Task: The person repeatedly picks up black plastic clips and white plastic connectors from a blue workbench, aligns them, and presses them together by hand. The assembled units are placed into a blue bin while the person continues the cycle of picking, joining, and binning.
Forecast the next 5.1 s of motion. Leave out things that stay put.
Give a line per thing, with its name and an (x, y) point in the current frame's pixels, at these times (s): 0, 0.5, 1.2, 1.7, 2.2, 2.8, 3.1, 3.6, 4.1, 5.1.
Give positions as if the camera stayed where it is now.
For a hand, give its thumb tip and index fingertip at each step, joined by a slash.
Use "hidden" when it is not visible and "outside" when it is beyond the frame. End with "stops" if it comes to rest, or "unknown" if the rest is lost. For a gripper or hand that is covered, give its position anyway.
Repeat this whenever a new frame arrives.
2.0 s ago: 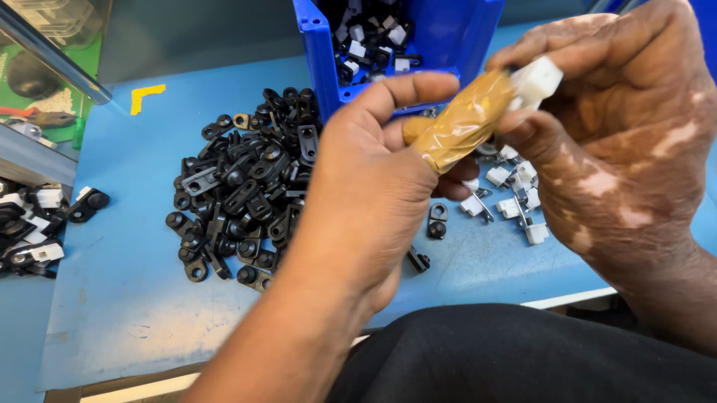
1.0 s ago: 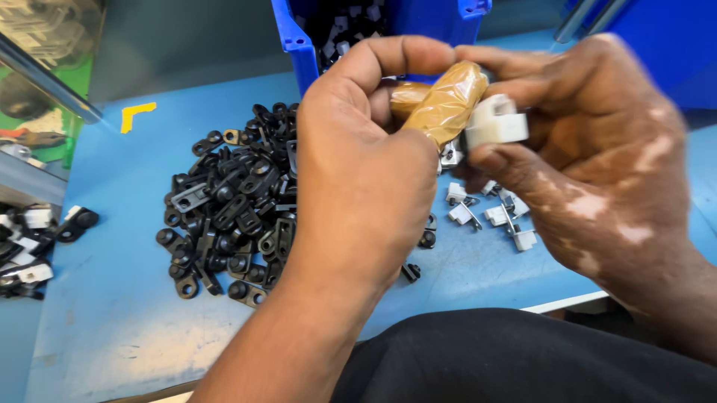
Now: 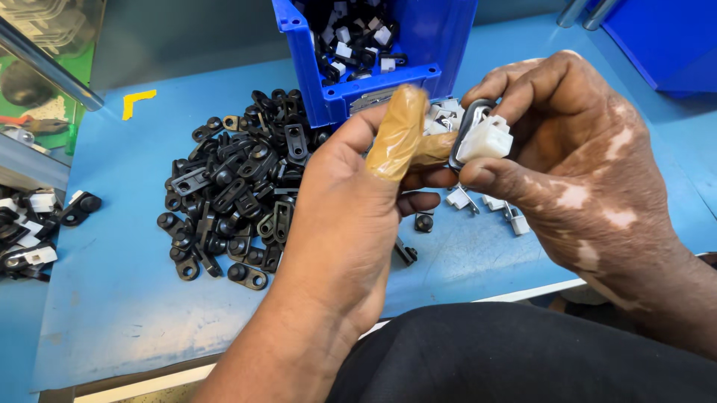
white plastic connector: (486, 139) (503, 133) (511, 118) (499, 125) (496, 125) (464, 141) (468, 145) (420, 92) hidden hidden
black plastic clip: (468, 125) (489, 100) (486, 109) (483, 109) (487, 97) (453, 117) (467, 109) (436, 80) hidden hidden
white plastic connector: (458, 198) (458, 198) (458, 198) (458, 198) (458, 198) (458, 198) (458, 198) (458, 198) (453, 180) (468, 110)
black plastic clip: (406, 252) (406, 252) (406, 252) (406, 252) (406, 252) (406, 252) (406, 252) (405, 220) (405, 187) (448, 132)
left hand: (411, 124)/(428, 130) (454, 163)/(455, 163) (407, 136)/(453, 162) (423, 144)/(462, 136) (440, 143)/(468, 148) (430, 120)/(449, 149) (424, 152)/(432, 142) (416, 268)/(417, 244) (385, 190)/(405, 167) (424, 107)/(446, 127)
right hand: (472, 170)/(500, 115) (475, 163)/(523, 102) (507, 147)/(534, 100) (482, 166)/(527, 108) (475, 166)/(522, 100) (440, 169)/(477, 116) (457, 175)/(491, 122) (489, 131)/(496, 81) (454, 187)/(451, 182) (491, 134)/(477, 101)

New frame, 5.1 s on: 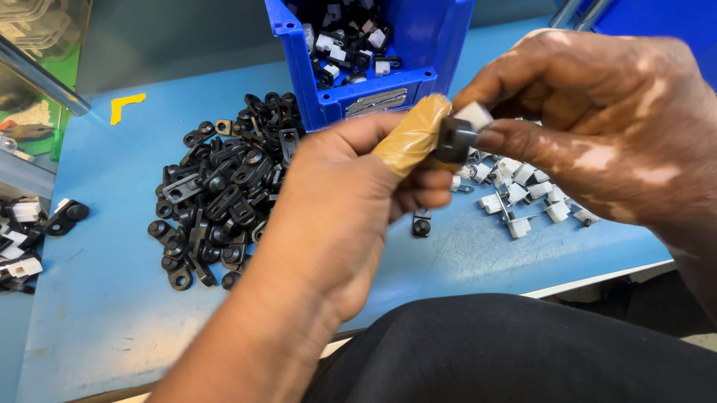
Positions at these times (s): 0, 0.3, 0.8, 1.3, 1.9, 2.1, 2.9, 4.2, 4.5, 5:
white plastic connector: (473, 118) (481, 61) (525, 41) (572, 50) (508, 90) (498, 114) (427, 77) hidden hidden hidden
black plastic clip: (453, 141) (456, 93) (474, 80) (494, 67) (478, 80) (488, 97) (407, 78) hidden hidden hidden
white plastic connector: (409, 166) (409, 166) (409, 166) (409, 166) (409, 166) (409, 166) (409, 166) (458, 130) (470, 118) (481, 80)
black plastic clip: (421, 222) (421, 222) (421, 222) (421, 222) (421, 222) (421, 222) (421, 222) (436, 169) (422, 151) (481, 138)
left hand: (428, 115)/(449, 135) (436, 120)/(416, 48) (469, 101)/(469, 28) (436, 103)/(427, 71) (432, 80)/(436, 43) (457, 90)/(453, 66) (421, 214)/(403, 201) (409, 151)/(436, 152) (396, 112)/(429, 132) (462, 101)/(456, 83)
right hand: (495, 142)/(481, 109) (491, 98)/(490, 50) (498, 86)/(533, 48) (517, 64)/(523, 63) (495, 130)/(528, 62) (477, 145)/(539, 77) (440, 106)/outside (462, 158)/(467, 112) (479, 137)/(488, 86) (478, 96)/(472, 65)

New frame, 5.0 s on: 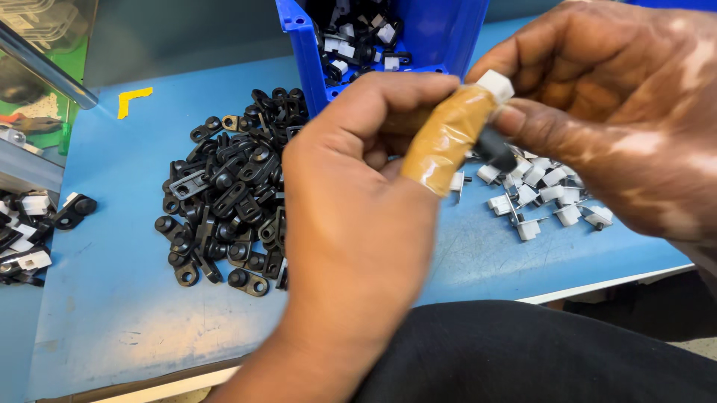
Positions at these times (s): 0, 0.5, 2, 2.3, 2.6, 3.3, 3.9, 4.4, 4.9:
white plastic connector: (494, 87) (508, 83) (554, 95) (567, 114) (506, 180) hidden hidden hidden hidden
black plastic clip: (493, 148) (464, 144) (526, 67) (542, 92) (482, 179) hidden hidden hidden hidden
white plastic connector: hidden hidden hidden hidden hidden (422, 163) (484, 109) (513, 92) (523, 76)
black plastic clip: hidden hidden hidden hidden hidden (384, 183) (440, 133) (483, 104) (482, 139)
left hand: (474, 109)/(467, 89) (471, 84)/(458, 62) (497, 68)/(502, 21) (489, 126)/(482, 71) (459, 105)/(471, 95) (374, 176)/(374, 170) (417, 114)/(447, 137) (440, 104)/(458, 119) (451, 119)/(449, 54)
right hand: (490, 103)/(484, 70) (474, 125)/(527, 51) (513, 132)/(573, 45) (525, 169)/(603, 109) (467, 238)/(475, 182) (438, 174)/(423, 159) (497, 122)/(488, 84) (521, 106)/(520, 70) (510, 120)/(553, 50)

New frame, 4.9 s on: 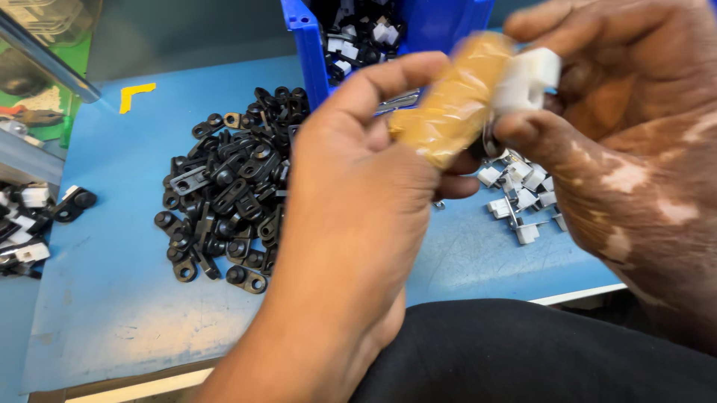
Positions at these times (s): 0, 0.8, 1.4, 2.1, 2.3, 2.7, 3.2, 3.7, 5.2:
white plastic connector: (527, 82) (600, 44) (548, 86) (540, 111) (530, 118) (482, 232) hidden hidden hidden
black plastic clip: (484, 143) (526, 105) (526, 96) (525, 86) (535, 80) (471, 221) hidden hidden hidden
white plastic connector: (430, 191) (430, 191) (430, 191) (430, 191) (430, 191) (430, 191) (424, 197) (471, 141) (516, 84)
black plastic clip: hidden hidden hidden hidden hidden hidden (373, 160) (456, 178) (481, 144)
left hand: (454, 123)/(453, 59) (485, 89)/(482, 54) (489, 45)/outside (529, 40)/outside (464, 128)/(463, 98) (390, 160)/(380, 147) (389, 174)/(362, 169) (419, 152)/(445, 150) (474, 61)/(477, 11)
right hand: (513, 125)/(557, 57) (575, 67)/(557, 57) (518, 98)/(539, 61) (500, 156)/(580, 81) (504, 162)/(574, 108) (474, 232)/(474, 199) (435, 207)/(428, 188) (478, 168)/(481, 137) (498, 101)/(525, 38)

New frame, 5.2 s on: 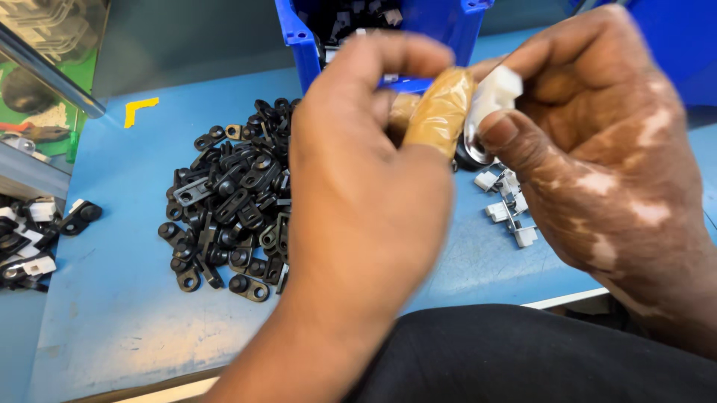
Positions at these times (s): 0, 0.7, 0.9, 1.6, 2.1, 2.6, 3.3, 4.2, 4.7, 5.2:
white plastic connector: (496, 95) (580, 82) (567, 72) (499, 115) (515, 115) (501, 115) hidden hidden hidden hidden
black plastic clip: (468, 151) hidden hidden (469, 136) (493, 99) (499, 75) hidden hidden hidden hidden
white plastic connector: (524, 236) (524, 236) (524, 236) (524, 236) (524, 236) (524, 236) (524, 236) (484, 146) (488, 105) (553, 72)
black plastic clip: (406, 284) (406, 284) (406, 284) (406, 284) (406, 284) (406, 284) hidden (448, 146) (463, 134) (459, 124)
left hand: (459, 73)/(460, 27) (514, 82)/(486, 59) (508, 82)/(511, 25) (461, 101)/(468, 32) (474, 95)/(496, 1) (442, 135)/(454, 69) (393, 219)/(402, 202) (423, 145)/(447, 163) (462, 118)/(450, 69) (464, 143)/(464, 104)
right hand: (481, 111)/(505, 52) (547, 108)/(563, 73) (524, 96)/(552, 74) (488, 124)/(506, 82) (473, 147)/(556, 53) (491, 136)/(566, 53) (525, 226)/(524, 211) (494, 164)/(497, 131) (493, 140)/(501, 90) (521, 109)/(565, 70)

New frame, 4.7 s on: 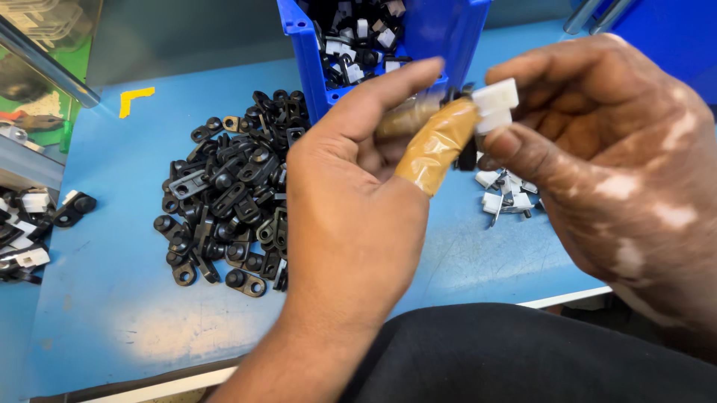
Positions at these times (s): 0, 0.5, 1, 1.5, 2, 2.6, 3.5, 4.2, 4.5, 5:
white plastic connector: (495, 104) (567, 72) (552, 70) (508, 93) (544, 134) (499, 216) hidden hidden hidden hidden
black plastic clip: (467, 134) (454, 129) hidden hidden (543, 117) (481, 217) hidden hidden hidden hidden
white plastic connector: (492, 203) (492, 203) (492, 203) (492, 203) (492, 203) (484, 183) (475, 163) (481, 139) (499, 128) (500, 66)
black plastic clip: hidden hidden hidden hidden hidden hidden (416, 195) (439, 141) (459, 136) (475, 101)
left hand: (466, 116)/(453, 65) (467, 143)/(467, 101) (427, 97)/(415, 65) (445, 80)/(423, 37) (465, 132)/(485, 50) (448, 197)/(456, 156) (397, 169)/(415, 174) (412, 124)/(440, 142) (418, 146)/(455, 160) (469, 113)/(460, 49)
right hand: (497, 139)/(507, 88) (528, 108)/(575, 68) (529, 98)/(538, 111) (471, 118)/(497, 71) (481, 172)/(572, 85) (461, 243)/(473, 195) (486, 183)/(483, 146) (496, 167)/(477, 119) (509, 147)/(517, 98) (515, 93)/(513, 60)

